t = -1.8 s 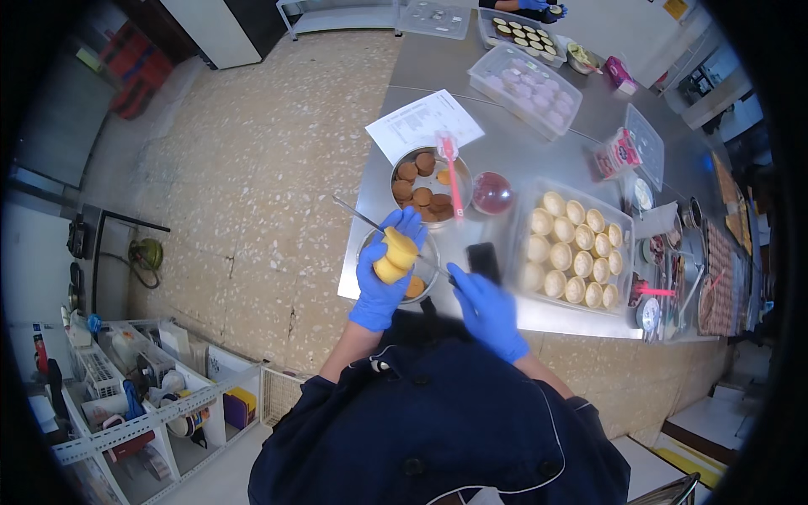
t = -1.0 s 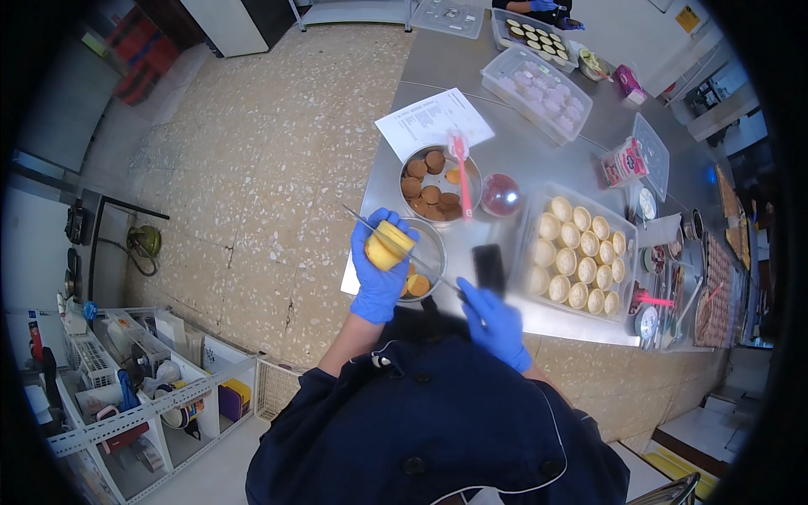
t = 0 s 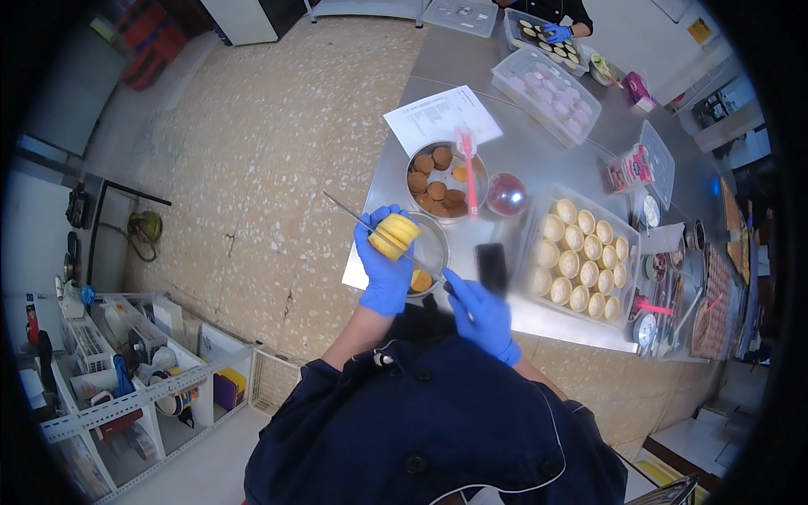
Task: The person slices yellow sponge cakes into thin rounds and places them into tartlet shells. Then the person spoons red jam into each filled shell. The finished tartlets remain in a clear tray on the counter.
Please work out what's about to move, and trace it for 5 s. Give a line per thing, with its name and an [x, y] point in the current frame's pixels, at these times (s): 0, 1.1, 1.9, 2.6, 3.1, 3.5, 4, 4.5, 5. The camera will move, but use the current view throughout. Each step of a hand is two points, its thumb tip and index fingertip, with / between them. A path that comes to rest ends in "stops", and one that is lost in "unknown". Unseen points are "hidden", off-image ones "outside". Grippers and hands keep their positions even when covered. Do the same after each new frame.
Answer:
long serrated knife with black handle: [414, 260] [427, 263] [430, 274] [472, 237] [493, 247] [489, 246] [493, 247] [495, 248] [499, 239]
small yellow sponge cake: [394, 236] [415, 248] [416, 252] [417, 236] [456, 242] stops
left hand: [360, 219]/[383, 209] [366, 217]/[396, 196] [364, 222]/[397, 226] [391, 215]/[407, 220] [415, 238]/[413, 228] [421, 284]/[425, 272] [402, 294]/[418, 276] [431, 293]/[446, 265] [425, 296]/[440, 277]
right hand: [450, 300]/[448, 266] [456, 300]/[454, 271] [457, 310]/[457, 278] [489, 284]/[493, 261] [506, 309]/[512, 290] [504, 303]/[509, 285] [508, 305]/[513, 287] [508, 305]/[515, 287] [512, 301]/[519, 283]

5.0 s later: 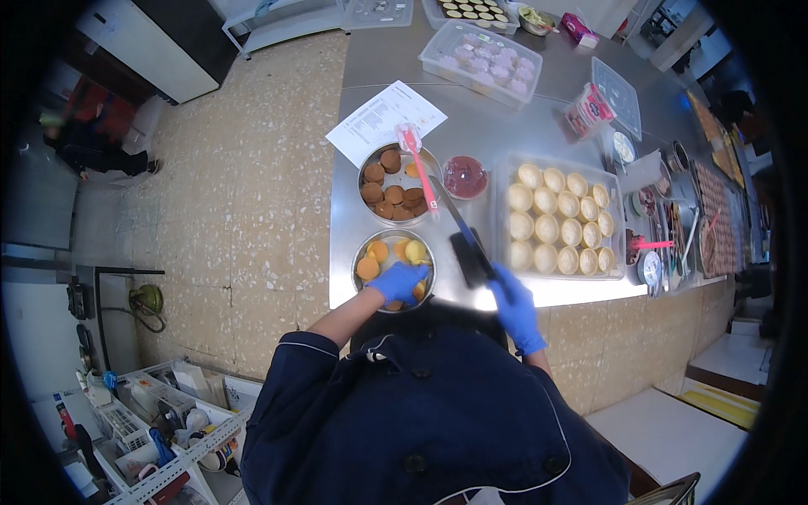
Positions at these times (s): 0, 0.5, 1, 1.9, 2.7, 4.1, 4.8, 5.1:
long serrated knife with black handle: [463, 227] [431, 256] [408, 260] [415, 263] [401, 270] [403, 277] [392, 266] [377, 278]
small yellow sponge cake: hidden [386, 244] [374, 252] [383, 258] [370, 256] [362, 249] [375, 250] [365, 252]
left hand: [413, 300]/[423, 277] [354, 231]/[380, 213] [348, 237]/[365, 213] [364, 242]/[378, 213] [331, 236]/[358, 221] [315, 237]/[343, 225] [331, 239]/[353, 210] [326, 244]/[343, 230]
right hand: [493, 285]/[496, 265] [462, 292]/[460, 264] [457, 298]/[450, 267] [461, 300]/[454, 271] [453, 305]/[443, 277] [449, 312]/[439, 282] [431, 296]/[420, 265] [432, 310]/[418, 279]

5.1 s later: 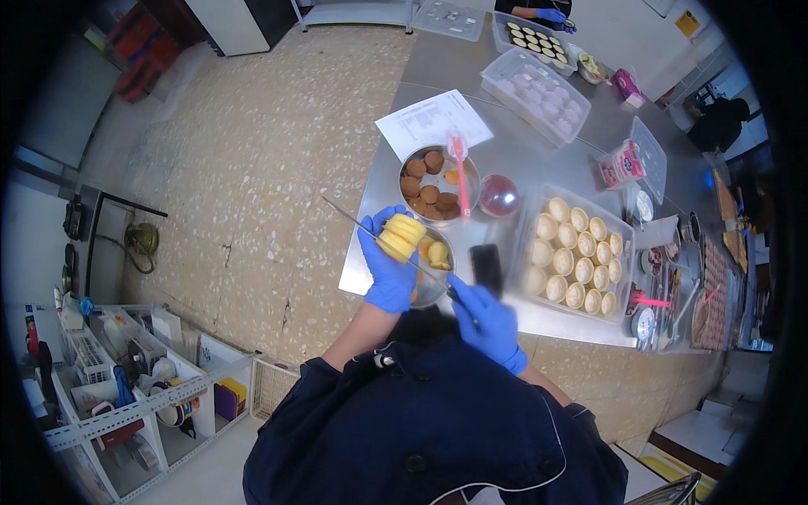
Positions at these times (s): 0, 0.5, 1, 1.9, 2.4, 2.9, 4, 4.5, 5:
long serrated knife with black handle: [412, 263] [438, 285] [436, 274] [480, 249] [480, 247] [478, 247] [454, 254] [444, 257] [437, 255]
small yellow sponge cake: [400, 237] [396, 233] [419, 242] [414, 248] hidden hidden hidden hidden hidden
left hand: [364, 220]/[385, 211] [348, 219]/[380, 208] [374, 222]/[405, 199] [410, 252]/[413, 243] [398, 241]/[399, 235] [371, 269]/[376, 255] [373, 212]/[404, 195] [391, 218]/[410, 200] [396, 228]/[414, 205]
right hand: [455, 307]/[453, 273] [471, 322]/[470, 292] [463, 309]/[462, 281] [501, 303]/[504, 283] [501, 301]/[505, 282] [498, 299]/[501, 280] [477, 293]/[480, 264] [480, 304]/[483, 273] [475, 302]/[478, 271]

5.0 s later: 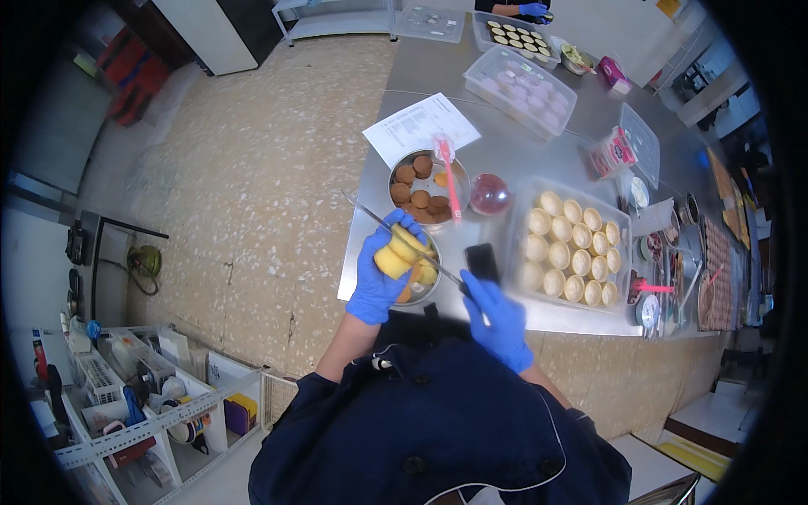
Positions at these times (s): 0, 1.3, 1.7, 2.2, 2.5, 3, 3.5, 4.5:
long serrated knife with black handle: [427, 259] [422, 262] [423, 261] [406, 266] [421, 275] [418, 262] [400, 266] [396, 256]
small yellow sponge cake: [399, 252] [395, 249] [397, 248] [385, 243] [386, 242] [401, 244] [387, 240] [392, 243]
left hand: [383, 235]/[400, 211] [361, 225]/[393, 221] [369, 226]/[401, 209] [349, 228]/[370, 214] [346, 225]/[375, 215] [356, 224]/[391, 200] [355, 228]/[373, 216] [355, 236]/[380, 217]
right hand: [468, 302]/[468, 271] [456, 299]/[454, 271] [454, 297]/[450, 267] [448, 307]/[444, 274] [458, 311]/[455, 281] [448, 297]/[444, 268] [439, 302]/[434, 270] [432, 286]/[428, 262]

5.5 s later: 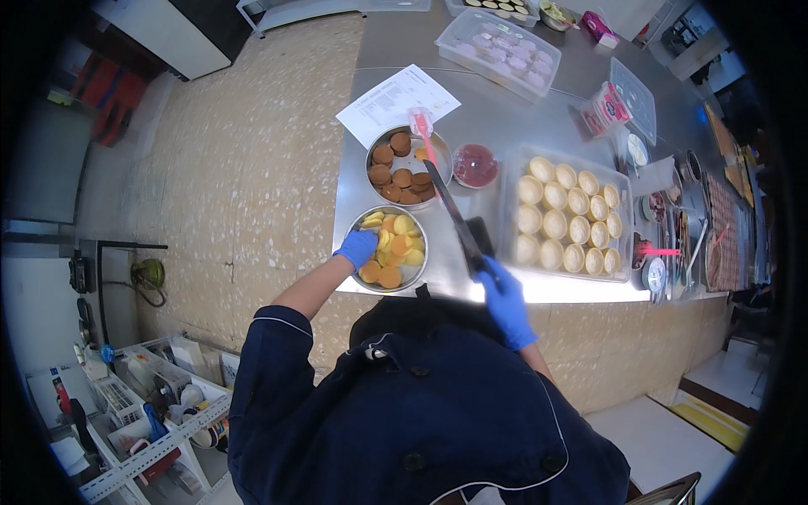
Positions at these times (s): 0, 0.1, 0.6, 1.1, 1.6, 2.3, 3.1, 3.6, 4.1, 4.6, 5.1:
long serrated knife with black handle: [458, 220] [462, 219] [432, 236] [390, 247] [422, 269] [377, 242] [405, 258] [453, 225] [446, 235] [443, 229] [443, 226]
small yellow sponge cake: hidden hidden [388, 231] [371, 235] [369, 234] [373, 239] [376, 237] [360, 247] [371, 246] [407, 232] [429, 233]
left hand: [369, 250]/[372, 239] [375, 258]/[378, 242] [381, 221]/[394, 215] [342, 211]/[364, 221] [337, 208]/[361, 219] [343, 220]/[364, 217] [344, 222]/[375, 222] [344, 234]/[353, 231] [354, 238]/[370, 233] [390, 226]/[401, 219] [416, 229]/[424, 222]
right hand: [482, 277]/[483, 257] [485, 276]/[486, 258] [460, 279]/[461, 254] [438, 290]/[435, 255] [461, 307]/[460, 275] [419, 280]/[412, 247] [442, 295]/[438, 267] [472, 284]/[475, 264] [460, 288]/[465, 260] [449, 251]/[453, 234] [464, 238]/[472, 224]

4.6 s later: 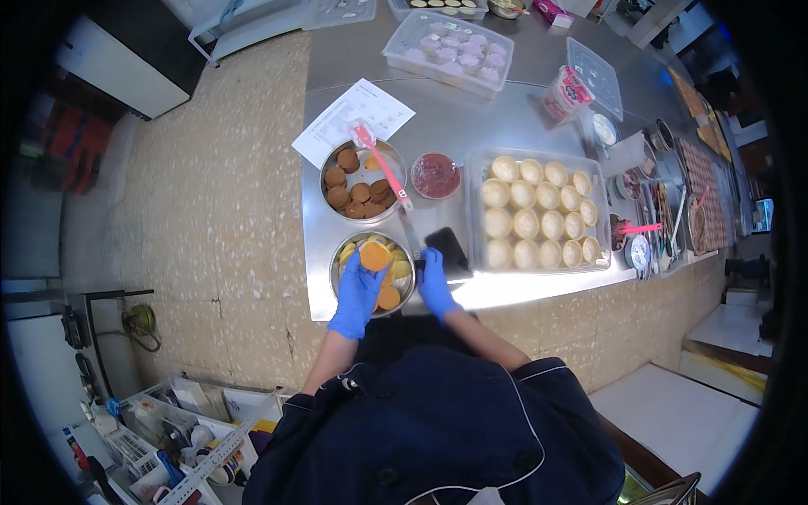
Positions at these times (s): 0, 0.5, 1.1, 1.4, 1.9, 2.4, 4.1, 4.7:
small yellow sponge cake: [375, 256] [397, 253] [428, 257] [461, 229] [491, 226] [490, 228] hidden hidden
browned sponge cake round: hidden [427, 251] [487, 195] [495, 193] stops
yellow sponge cake round: hidden hidden hidden [483, 229] [493, 170] [504, 169] stops
left hand: [357, 253]/[368, 244] [384, 252]/[391, 243] [417, 262]/[421, 250] [462, 232]/[458, 222] [483, 224]/[486, 213] [484, 224]/[488, 218] [383, 248]/[359, 248] [401, 266]/[386, 252]
right hand: [422, 267]/[423, 249] [432, 256]/[438, 241] [489, 196]/[491, 185] [486, 232]/[484, 214] [493, 176]/[497, 167] [522, 187]/[520, 180] [474, 229]/[466, 228] [389, 246]/[380, 242]

